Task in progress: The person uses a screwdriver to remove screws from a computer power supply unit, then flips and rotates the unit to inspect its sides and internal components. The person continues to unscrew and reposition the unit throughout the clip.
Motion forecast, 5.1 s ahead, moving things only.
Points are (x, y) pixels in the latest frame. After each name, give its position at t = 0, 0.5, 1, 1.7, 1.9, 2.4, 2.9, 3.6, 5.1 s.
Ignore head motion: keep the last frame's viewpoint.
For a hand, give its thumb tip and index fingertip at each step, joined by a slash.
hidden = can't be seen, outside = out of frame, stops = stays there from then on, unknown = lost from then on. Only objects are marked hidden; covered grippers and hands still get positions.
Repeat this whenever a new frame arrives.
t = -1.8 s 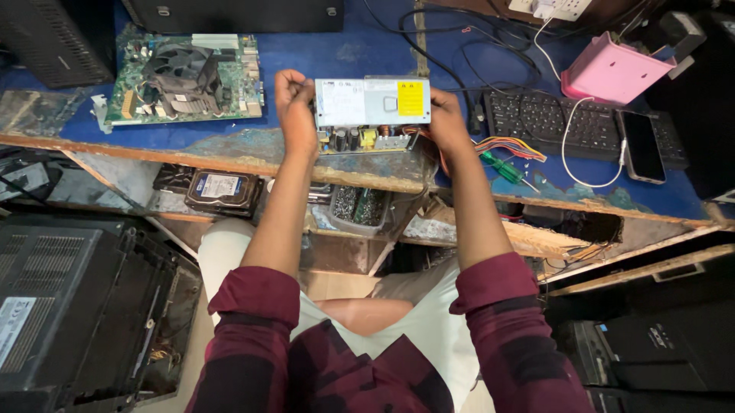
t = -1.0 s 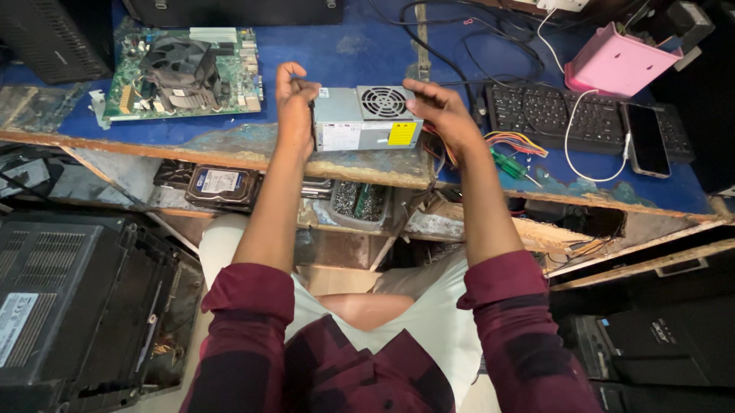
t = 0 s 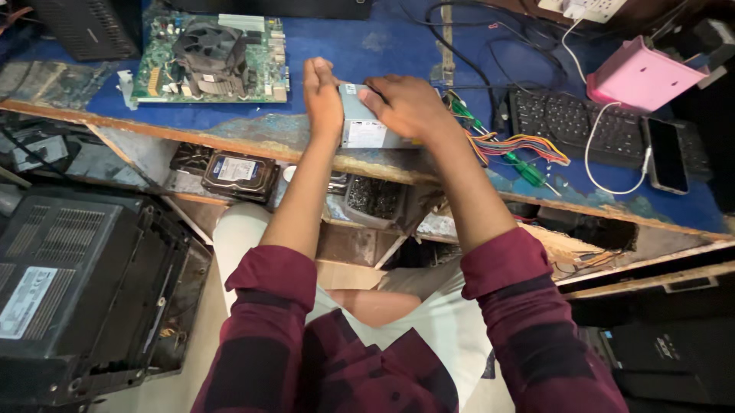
left hand: (316, 59)/(331, 67) (316, 54)/(334, 70) (370, 61)/(368, 73) (394, 148)/(400, 86) (391, 146)/(398, 90) (391, 139)/(400, 90) (383, 142)/(393, 83) (386, 141)/(383, 84) (376, 140)/(372, 91)
right hand: (361, 93)/(368, 84) (363, 98)/(375, 87) (374, 88)/(381, 61) (462, 61)/(438, 51) (426, 115)/(436, 89) (422, 155)/(430, 98) (418, 142)/(429, 88) (419, 149)/(433, 91) (427, 142)/(424, 118)

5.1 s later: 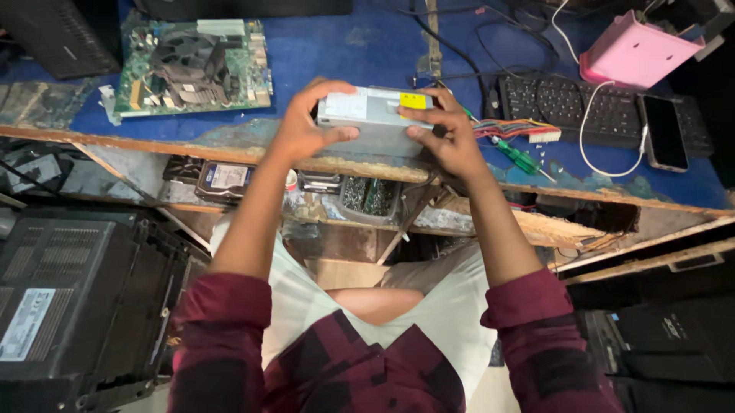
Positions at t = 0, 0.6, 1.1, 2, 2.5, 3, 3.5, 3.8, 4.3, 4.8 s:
green-handled screwdriver: (527, 163) (527, 163) (527, 163) (527, 163) (527, 163) (521, 161) (550, 79) (290, 64) (231, 74) (243, 76)
left hand: (356, 138)/(347, 88) (364, 148)/(337, 102) (365, 147)/(356, 81) (399, 146)/(377, 87) (401, 142)/(375, 98) (404, 139)/(380, 93) (406, 133)/(380, 87) (405, 136)/(381, 86) (411, 135)/(384, 85) (411, 136)/(383, 83)
right hand: (407, 137)/(403, 113) (404, 153)/(402, 130) (408, 150)/(418, 136) (376, 59)/(384, 35) (392, 54)/(397, 39) (507, 164)/(522, 153) (573, 74)/(626, 55) (292, 51)/(305, 24) (225, 66)/(229, 34) (231, 70)/(238, 35)

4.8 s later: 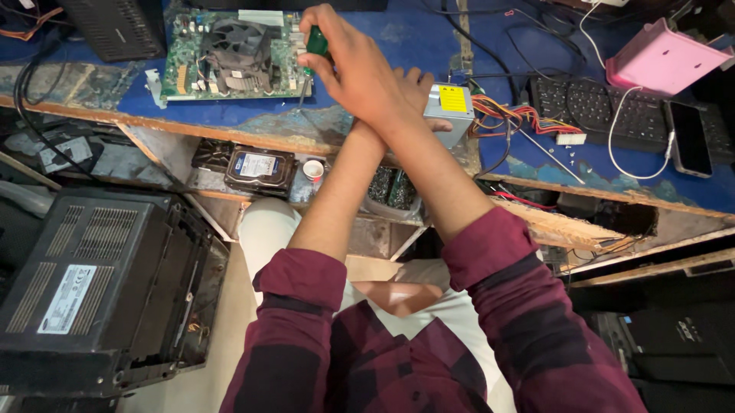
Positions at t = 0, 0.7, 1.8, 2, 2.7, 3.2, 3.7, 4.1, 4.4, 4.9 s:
green-handled screwdriver: (310, 63) (337, 62) (396, 70) (492, 62) hidden hidden (558, 76) (566, 56) (557, 58) (550, 58)
right hand: (298, 57)/(310, 24) (297, 98)/(296, 99) (330, 58)/(323, 44) (472, 65)/(474, 56) (480, 116)/(476, 108) (483, 117)/(475, 108) (554, 90)/(553, 34) (579, 26)/outside (573, 30)/outside (563, 32)/(594, 1)

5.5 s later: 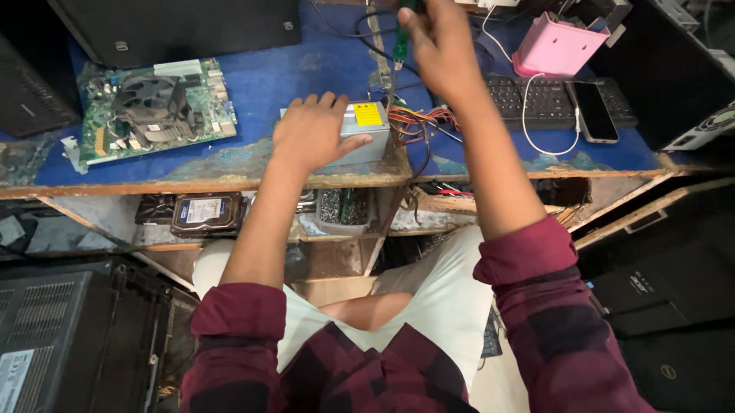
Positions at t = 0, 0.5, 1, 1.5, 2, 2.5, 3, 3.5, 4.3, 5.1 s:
green-handled screwdriver: (401, 52) (415, 52) (411, 52) (410, 52) (421, 51) (406, 47) (420, 56) (414, 53) (409, 54) (408, 46)
left hand: (368, 141)/(342, 105) (368, 142)/(341, 104) (368, 141)/(342, 105) (369, 139)/(343, 103) (369, 140)/(344, 102) (370, 138)/(344, 102) (368, 140)/(343, 101) (368, 138)/(343, 103) (369, 124)/(373, 98) (379, 134)/(387, 116)
right hand: (400, 14)/(414, 2) (422, 4)/(435, 14) (416, 1)/(426, 3) (413, 12)/outside outside/(432, 1) (406, 9)/outside (415, 21)/(434, 11) (406, 9)/outside outside outside

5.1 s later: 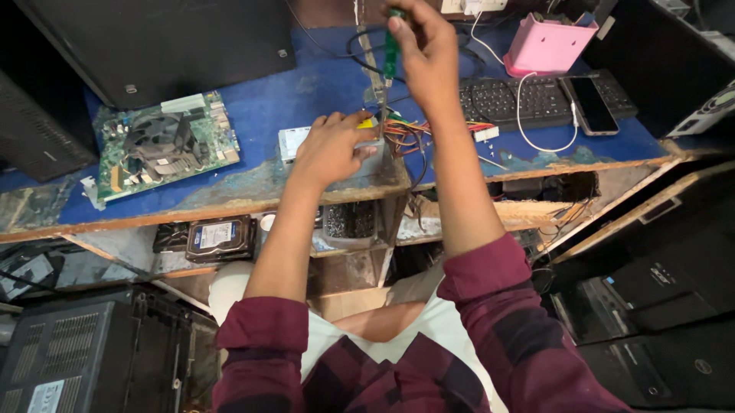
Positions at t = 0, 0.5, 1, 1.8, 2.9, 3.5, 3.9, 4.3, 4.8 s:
green-handled screwdriver: (389, 69) (398, 82) (396, 84) (388, 81) (400, 78) (400, 80) (385, 81) (354, 61) (335, 93)
left hand: (372, 153)/(379, 135) (373, 159)/(381, 136) (373, 159)/(382, 133) (374, 158)/(380, 133) (372, 160)/(378, 133) (370, 159)/(376, 132) (362, 159)/(370, 123) (354, 152)/(322, 114) (228, 188)/(221, 181)
right hand: (391, 26)/(389, 10) (388, 54)/(397, 14) (386, 47)/(390, 16) (385, 62)/(386, 11) (388, 56)/(399, 17) (398, 61)/(397, 16) (375, 55)/(383, 16) (371, 16)/outside (337, 70)/(350, 48)

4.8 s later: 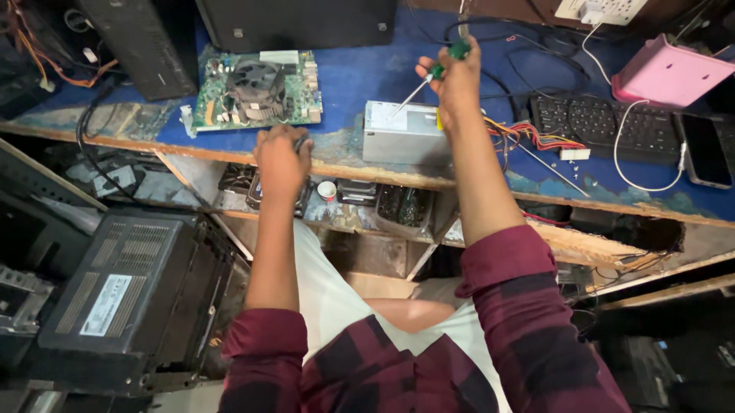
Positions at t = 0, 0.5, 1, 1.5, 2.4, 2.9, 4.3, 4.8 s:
green-handled screwdriver: (432, 76) (420, 78) (430, 69) (446, 78) (403, 100) stops
left hand: (308, 143)/(305, 135) (303, 147)/(310, 138) (359, 122)/(352, 109) (346, 94)/(346, 84) (352, 111)/(349, 104) (367, 128)/(365, 104) (371, 127)/(367, 106) (373, 121)/(373, 112)
right hand: (442, 52)/(461, 32) (426, 55)/(443, 39) (447, 51)/(466, 41) (460, 50)/(472, 25) (378, 162)/(387, 105) stops

